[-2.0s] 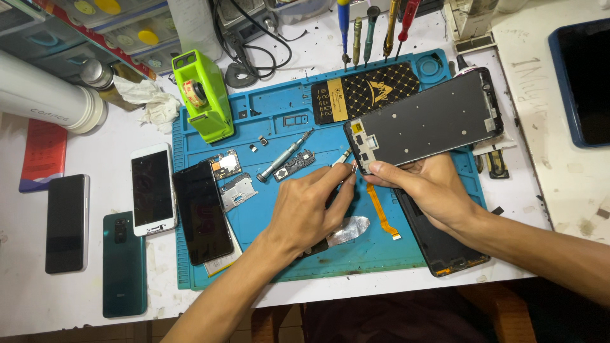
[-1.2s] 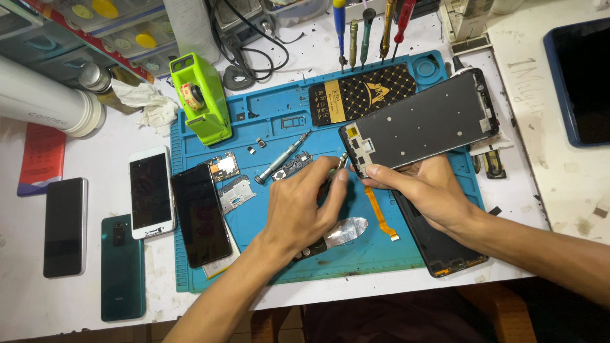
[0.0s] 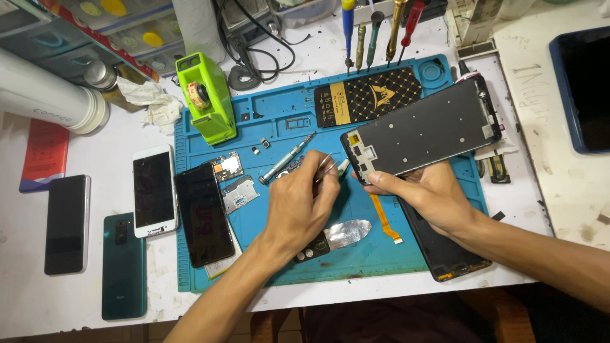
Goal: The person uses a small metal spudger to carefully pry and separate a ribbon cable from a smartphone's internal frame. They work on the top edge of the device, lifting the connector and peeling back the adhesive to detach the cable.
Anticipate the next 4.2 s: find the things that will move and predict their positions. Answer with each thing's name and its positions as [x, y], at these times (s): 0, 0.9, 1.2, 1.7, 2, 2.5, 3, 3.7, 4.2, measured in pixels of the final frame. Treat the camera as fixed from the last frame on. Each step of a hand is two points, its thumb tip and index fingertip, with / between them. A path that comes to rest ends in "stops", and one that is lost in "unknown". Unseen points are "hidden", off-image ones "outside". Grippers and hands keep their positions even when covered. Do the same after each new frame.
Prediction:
dark grey phone frame: [422, 130] [424, 147] [421, 138] [423, 133] stops
small metal spudger: [325, 167] [340, 182] [340, 181] [329, 175] [321, 171] [348, 170] [351, 176] stops
left hand: [330, 170]/[331, 174] [345, 181]/[343, 182] [342, 185]/[342, 183] [330, 177]/[333, 180] [329, 173]/[333, 166] [341, 171]/[344, 178] [347, 173]/[346, 182] [346, 175]/[343, 183] [346, 177]/[341, 184]

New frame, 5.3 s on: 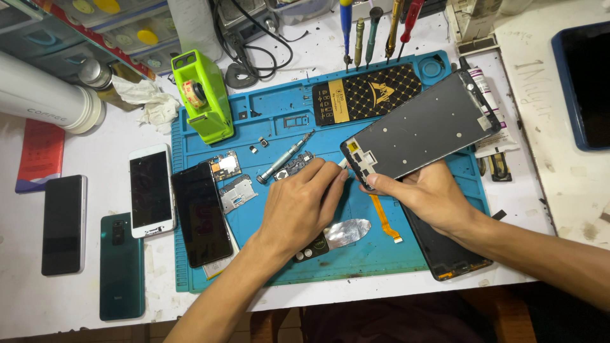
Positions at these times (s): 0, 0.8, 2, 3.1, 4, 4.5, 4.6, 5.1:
left hand: [343, 175]/[338, 184] [335, 163]/[331, 174] [333, 160]/[328, 171] [339, 167]/[335, 178] stops

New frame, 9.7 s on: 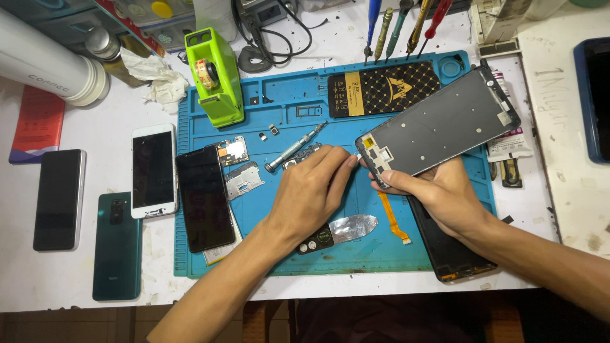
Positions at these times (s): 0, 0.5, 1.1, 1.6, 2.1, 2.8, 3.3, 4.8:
small metal spudger: [357, 161] [359, 161] [359, 161] [359, 160] [357, 159] [358, 161] [359, 162] [348, 150]

